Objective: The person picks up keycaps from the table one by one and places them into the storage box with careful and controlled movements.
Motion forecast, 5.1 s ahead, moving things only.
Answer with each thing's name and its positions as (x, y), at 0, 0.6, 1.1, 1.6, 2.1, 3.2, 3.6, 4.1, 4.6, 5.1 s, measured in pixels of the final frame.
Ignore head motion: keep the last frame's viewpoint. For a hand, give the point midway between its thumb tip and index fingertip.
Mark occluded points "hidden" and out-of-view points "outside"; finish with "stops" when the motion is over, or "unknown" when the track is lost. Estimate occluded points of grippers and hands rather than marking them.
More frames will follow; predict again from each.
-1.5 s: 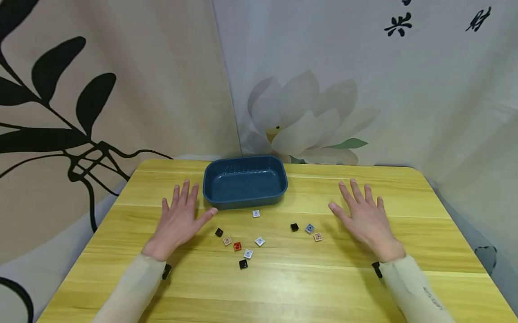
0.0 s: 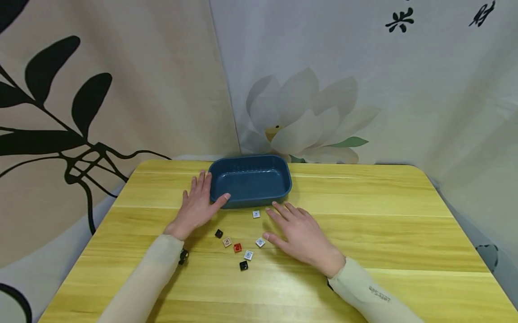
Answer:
dark blue storage box: (250, 181) (263, 180) stops
white keycap: (256, 214) hidden hidden hidden (269, 218) (273, 186) (271, 186) (286, 188) stops
left hand: (214, 184) (197, 187) unknown
right hand: (261, 222) (247, 218) (250, 219) (254, 221) (260, 218) (265, 187) (263, 186) (270, 181) (299, 183) (314, 199)

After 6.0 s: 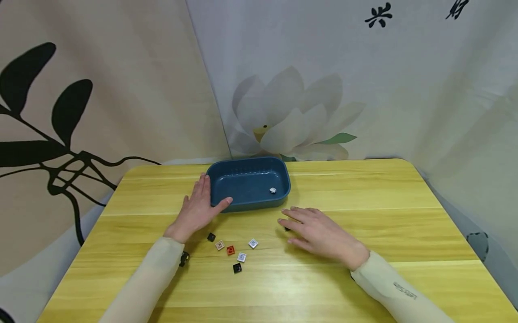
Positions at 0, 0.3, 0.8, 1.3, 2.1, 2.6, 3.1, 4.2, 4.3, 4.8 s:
black keycap: (287, 229) (287, 229) (287, 229) (288, 227) (290, 225) (293, 215) (287, 198) hidden hidden hidden
right hand: (279, 231) (275, 229) (278, 229) (283, 231) (284, 225) (285, 216) (279, 199) (262, 189) stops

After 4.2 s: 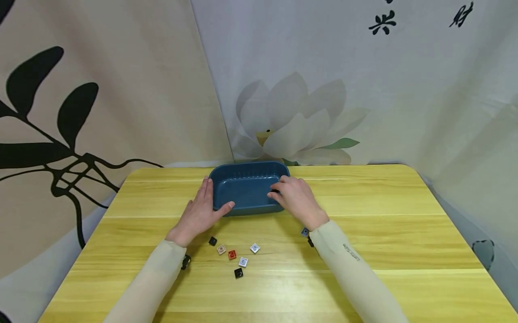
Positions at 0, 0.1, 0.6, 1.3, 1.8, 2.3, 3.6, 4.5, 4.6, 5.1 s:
blue-grey keycap: (305, 232) (305, 232) (305, 232) (305, 232) (305, 232) (305, 232) (303, 235) (295, 217) (294, 213) (283, 201)
right hand: (265, 193) (265, 193) (265, 191) (283, 190) (295, 213) (290, 227) (298, 236) (288, 217) (286, 214) (276, 200)

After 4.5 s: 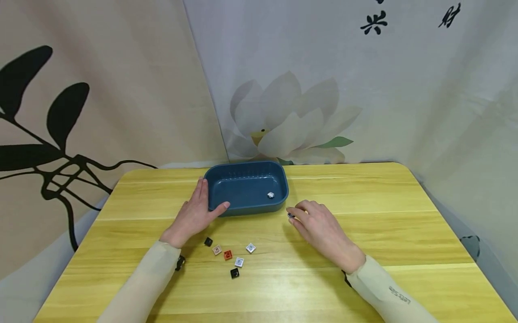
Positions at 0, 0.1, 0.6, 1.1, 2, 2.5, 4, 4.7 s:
blue-grey keycap: (291, 216) (289, 213) (277, 200) (267, 187) (259, 191) (258, 203) stops
right hand: (284, 216) (281, 213) (270, 200) (259, 188) (252, 191) (251, 192) (286, 211) (294, 234)

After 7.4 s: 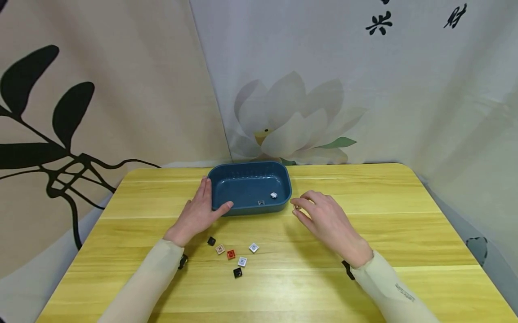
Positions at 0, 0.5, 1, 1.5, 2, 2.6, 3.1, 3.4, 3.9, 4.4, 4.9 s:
dark blue storage box: (249, 188) (249, 188) (249, 188) (249, 188) (249, 188) (249, 188) (249, 188) (249, 188) (249, 188) (249, 189) (264, 191)
pale pink keycap: (296, 207) (282, 189) (272, 182) (263, 184) (262, 187) (262, 190) (281, 197) stops
right hand: (288, 208) (274, 192) (262, 184) (254, 186) (253, 189) (253, 191) (259, 180) (269, 178) (276, 184) (276, 190) (292, 196)

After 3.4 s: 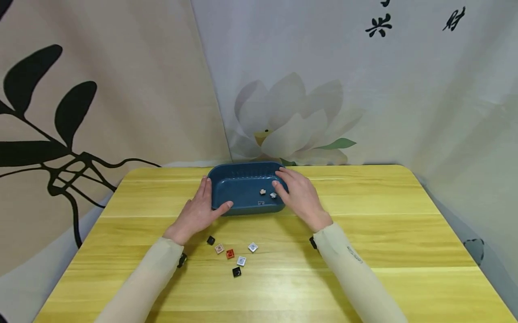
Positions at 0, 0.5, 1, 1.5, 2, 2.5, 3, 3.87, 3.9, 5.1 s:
dark blue storage box: (249, 188) (249, 188) (249, 189) (264, 191) stops
black keycap: (210, 240) (210, 240) (210, 240) (210, 240) (210, 240) (210, 240) (210, 240) (211, 240) (211, 240) (225, 209)
left hand: (215, 191) (215, 191) (215, 191) (228, 193) (230, 193) (213, 196) (209, 229) (211, 244) (211, 244) (224, 211)
right hand: (269, 178) (276, 184) (276, 190) (292, 196) (294, 192) stops

